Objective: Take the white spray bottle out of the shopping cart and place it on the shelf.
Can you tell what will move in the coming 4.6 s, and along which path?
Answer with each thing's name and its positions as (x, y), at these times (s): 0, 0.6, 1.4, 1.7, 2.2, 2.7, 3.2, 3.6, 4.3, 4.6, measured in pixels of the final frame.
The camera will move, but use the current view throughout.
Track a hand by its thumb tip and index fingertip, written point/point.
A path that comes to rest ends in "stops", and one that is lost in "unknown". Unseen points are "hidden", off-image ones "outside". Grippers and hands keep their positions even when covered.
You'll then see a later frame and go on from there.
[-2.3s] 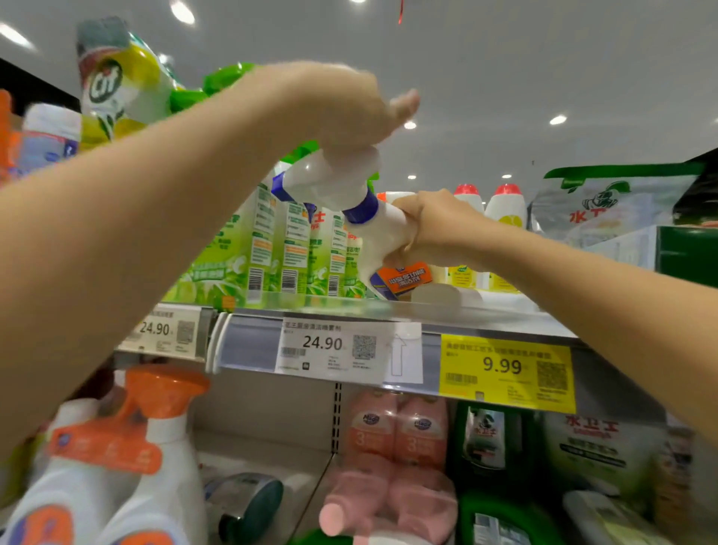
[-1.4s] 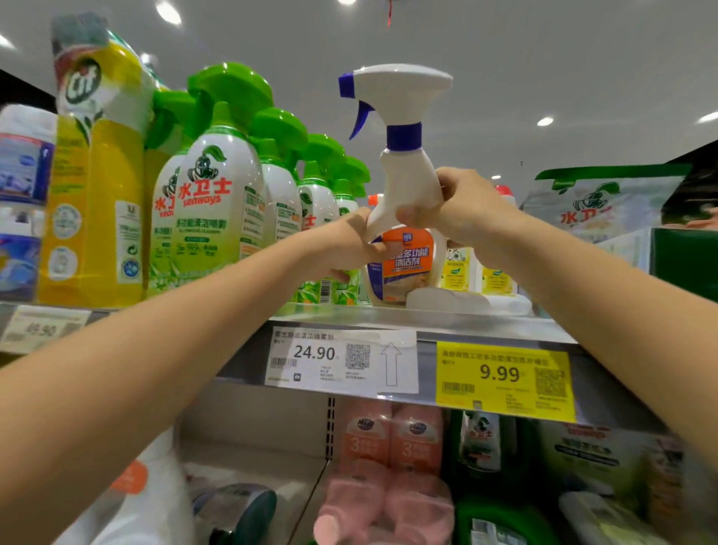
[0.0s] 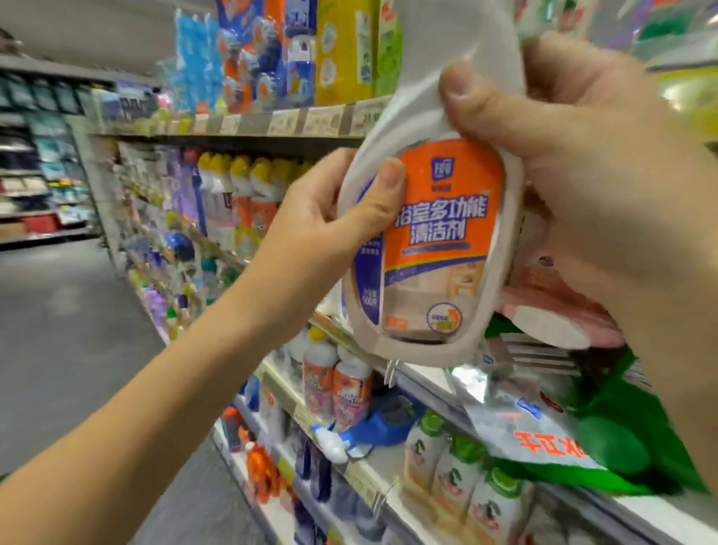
white spray bottle with blue collar and orange label: hidden (212, 239) (238, 229) (261, 206) (280, 216) (285, 217) (296, 217) (299, 215) (299, 213) (308, 213)
white spray bottle with blue collar and orange label: hidden hidden (343, 251) (343, 251) (343, 251) (343, 251) (343, 251) (346, 252) (346, 231) (340, 216)

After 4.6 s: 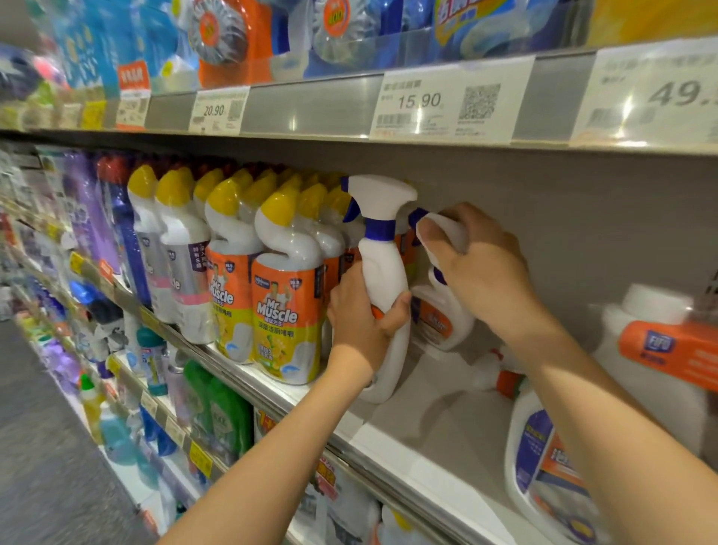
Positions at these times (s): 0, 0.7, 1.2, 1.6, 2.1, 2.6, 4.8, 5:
white spray bottle with blue collar and orange label: (383, 289) (384, 287) (386, 283) (394, 281) (392, 286) (393, 280) hidden (431, 259)
white spray bottle with blue collar and orange label: (442, 290) (434, 275) (449, 264) (446, 265) (441, 257) (450, 245) (460, 251) (460, 251)
left hand: (411, 287)/(379, 269) (413, 289)/(380, 268) (413, 288)/(383, 265) (420, 284)/(394, 265) (416, 286)/(392, 263) (415, 290)/(391, 259) unknown
right hand: (423, 215)/(431, 220) (420, 172)/(441, 189) (439, 278)/(456, 280) (443, 301)/(479, 282) (455, 267)/(447, 270) (429, 278)/(468, 262) unknown

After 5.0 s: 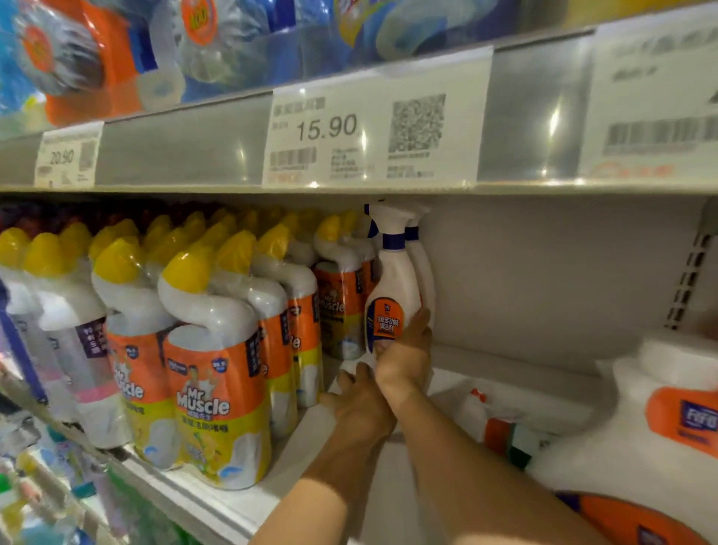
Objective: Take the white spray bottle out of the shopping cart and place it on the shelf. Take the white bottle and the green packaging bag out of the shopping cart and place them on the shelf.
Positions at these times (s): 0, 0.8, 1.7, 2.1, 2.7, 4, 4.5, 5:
white spray bottle with blue collar and orange label: (393, 294) (398, 290) (397, 298) (407, 301) (407, 301) hidden hidden hidden
left hand: (384, 399)/(368, 359) (406, 386)/(385, 342) (377, 379)/(390, 385) (421, 470)/(450, 480) unknown
right hand: (393, 330)/(415, 310) (391, 345)/(410, 343) (392, 362)/(381, 362) (426, 469)/(398, 482) unknown

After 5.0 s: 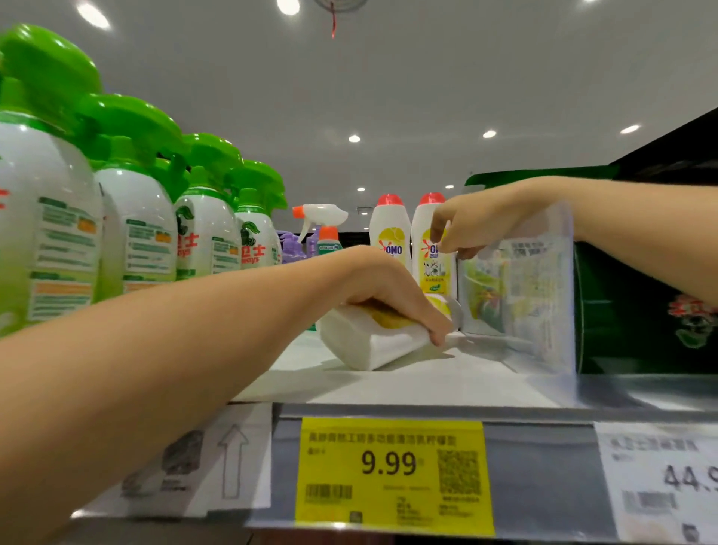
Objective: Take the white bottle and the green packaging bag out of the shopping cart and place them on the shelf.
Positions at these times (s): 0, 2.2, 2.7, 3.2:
white OMO bottle with red cap and yellow label: (387, 331) hidden (439, 272) (439, 272)
green and white pot cleaner box: (651, 309) (651, 309) (651, 309) (669, 306)

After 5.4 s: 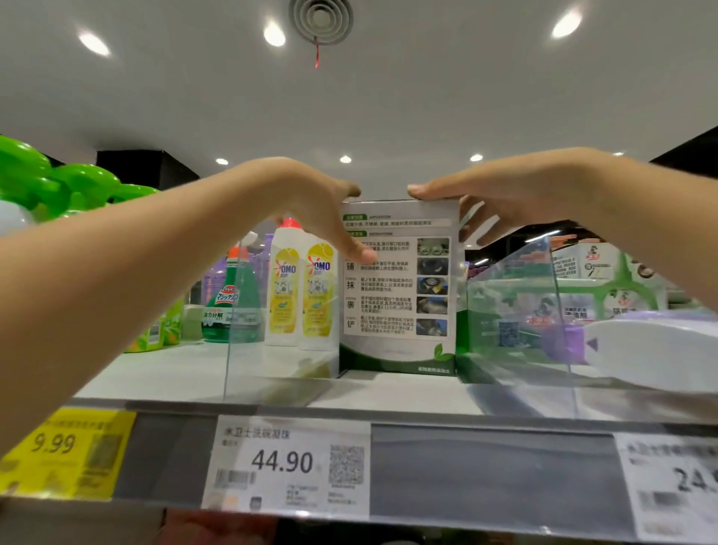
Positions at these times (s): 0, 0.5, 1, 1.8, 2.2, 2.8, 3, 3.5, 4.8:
green and white pot cleaner box: (399, 287) (403, 282) (392, 279) (426, 283) (431, 278) (446, 166) (511, 84) outside (675, 242)
left hand: (374, 265)/(363, 199) (398, 244)/(389, 216) (370, 204)/(398, 189) (389, 220)/(410, 198) (405, 198)/(406, 187) (431, 91)/(401, 79) outside outside (658, 222)/(622, 187)
right hand: (411, 186)/(424, 225) (384, 173)/(405, 219) (409, 192)/(409, 214) (436, 183)/(443, 211) (431, 211)/(412, 233) (460, 75)/(457, 110) outside/(538, 27) outside (691, 192)/(680, 173)

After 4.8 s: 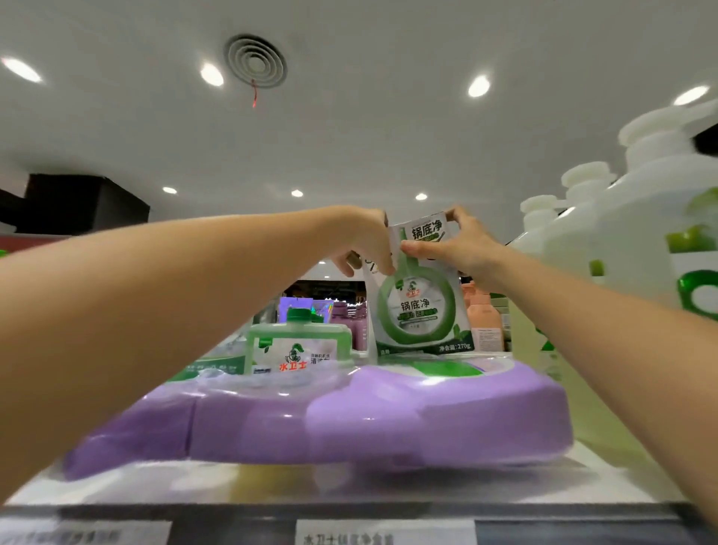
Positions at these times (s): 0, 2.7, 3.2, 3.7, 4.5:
green and white pot cleaner box: (416, 290) hidden (376, 315) hidden hidden
purple spray cleaner twin pack: (337, 418) (330, 411) (294, 399) (409, 266) (413, 298)
right hand: (398, 245)/(426, 225) (301, 463)/(284, 369) (291, 475)/(277, 392) (419, 235)/(421, 265) (432, 346)/(424, 309)

